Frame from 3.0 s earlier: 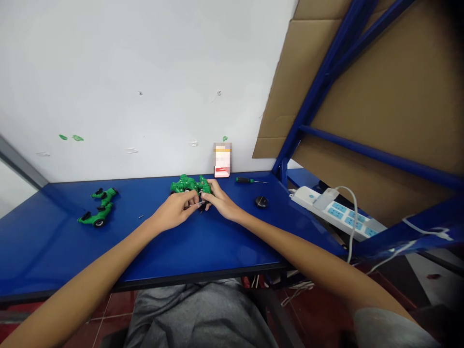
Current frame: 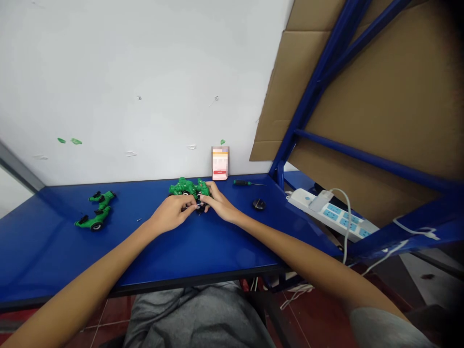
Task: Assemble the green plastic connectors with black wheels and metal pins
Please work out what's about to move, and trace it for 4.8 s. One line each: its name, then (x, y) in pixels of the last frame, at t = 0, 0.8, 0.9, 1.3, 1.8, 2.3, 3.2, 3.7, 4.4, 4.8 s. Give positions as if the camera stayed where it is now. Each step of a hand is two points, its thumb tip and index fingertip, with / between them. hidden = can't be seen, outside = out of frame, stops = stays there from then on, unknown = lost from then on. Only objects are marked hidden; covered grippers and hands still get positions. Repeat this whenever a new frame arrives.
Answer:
green plastic toy scooter body: (203, 190) (204, 190) (204, 190) (203, 190) (202, 190) (204, 189) (225, 179) (219, 182) (215, 184) (213, 186)
small screwdriver with dark red handle: (189, 206) (188, 206) (189, 206) (189, 207) (189, 208) (191, 206) (173, 190) (181, 197) (188, 200) (183, 199)
left hand: (196, 206)/(194, 211) (194, 205)/(194, 209) (195, 205)/(194, 210) (195, 207)/(194, 210) (197, 206)/(193, 215) (203, 209)/(198, 208) (178, 190)/(177, 196) (188, 195)/(197, 192) (194, 200)/(196, 199) (189, 198)/(188, 198)
right hand: (200, 196)/(201, 189) (201, 194)/(202, 188) (201, 195)/(202, 188) (203, 201)/(202, 188) (203, 200)/(202, 189) (204, 200)/(202, 187) (225, 180)/(223, 171) (220, 182)/(216, 175) (216, 186)/(214, 176) (211, 188)/(210, 178)

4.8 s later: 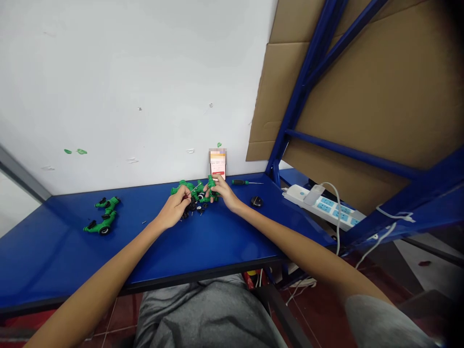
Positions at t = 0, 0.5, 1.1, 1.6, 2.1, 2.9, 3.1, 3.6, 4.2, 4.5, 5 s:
green plastic toy scooter body: (212, 187) (205, 194) stops
small screwdriver with dark red handle: (185, 200) (193, 205) stops
left hand: (191, 199)/(190, 200) (200, 203)/(201, 202) stops
right hand: (210, 189)/(210, 179) (201, 191)/(201, 187) (201, 193)/(201, 186) (200, 194)/(201, 187) (200, 195)/(200, 186) (201, 192)/(201, 182) (201, 193)/(201, 183) stops

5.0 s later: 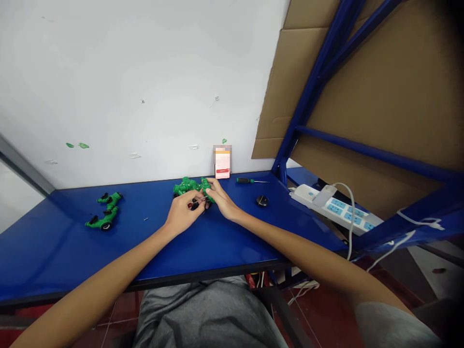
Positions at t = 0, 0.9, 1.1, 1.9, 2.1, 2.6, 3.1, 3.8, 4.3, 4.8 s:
small screwdriver with dark red handle: (195, 204) (197, 204) (197, 204) (196, 204) (194, 202) (197, 203) (194, 201) (182, 191) stops
left hand: (201, 203)/(204, 204) (204, 204)/(205, 202) (203, 204)/(204, 202) (203, 203)/(203, 200) (201, 200)/(201, 199) (210, 206)/(206, 198) (205, 201)/(204, 198) (201, 194)/(200, 190) (201, 195)/(199, 192) (197, 191)/(196, 191)
right hand: (205, 189)/(203, 183) (205, 188)/(204, 183) (205, 188)/(204, 183) (206, 186)/(204, 184) (211, 184)/(207, 180) (206, 188)/(203, 179) (211, 184)/(206, 174) (209, 193)/(208, 181) (208, 190)/(210, 187) (201, 195)/(202, 194)

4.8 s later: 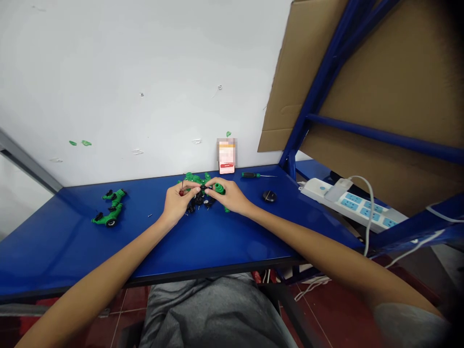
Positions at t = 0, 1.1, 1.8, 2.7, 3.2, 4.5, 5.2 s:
green plastic toy scooter body: (218, 190) (213, 208) (221, 196) (218, 200) stops
small screwdriver with dark red handle: (182, 188) (190, 196) (191, 195) (194, 199) stops
left hand: (201, 188)/(199, 187) (198, 198)/(200, 202) (196, 194)/(194, 202) (195, 197)/(189, 206) stops
right hand: (205, 191)/(205, 190) (205, 221)/(203, 216) (209, 201)/(209, 200) stops

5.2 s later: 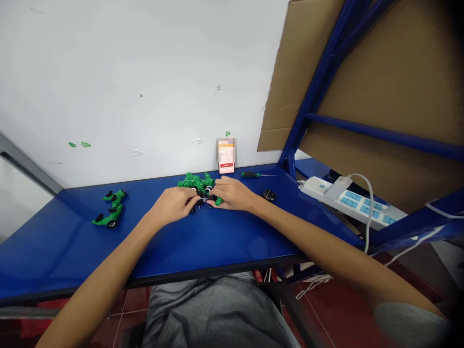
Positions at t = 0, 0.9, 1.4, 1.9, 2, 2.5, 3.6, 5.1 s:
green plastic toy scooter body: (218, 199) (225, 190) (223, 192) (223, 193) (223, 193) (222, 194) (223, 193) (225, 190)
small screwdriver with dark red handle: (196, 199) (193, 186) (191, 186) (189, 186) (190, 186) (191, 188) stops
left hand: (198, 198)/(192, 206) (208, 189)/(207, 193) (208, 190)/(203, 197) (204, 190)/(202, 194) (206, 190)/(203, 194) (209, 196)/(207, 192) (209, 196)/(207, 194) (208, 195)/(206, 196)
right hand: (208, 202)/(213, 199) (208, 184)/(206, 186) (206, 190)/(203, 187) (209, 193)/(202, 188) (209, 194)/(202, 188) (206, 196)/(199, 189) (207, 196)/(200, 176) (208, 187)/(206, 182)

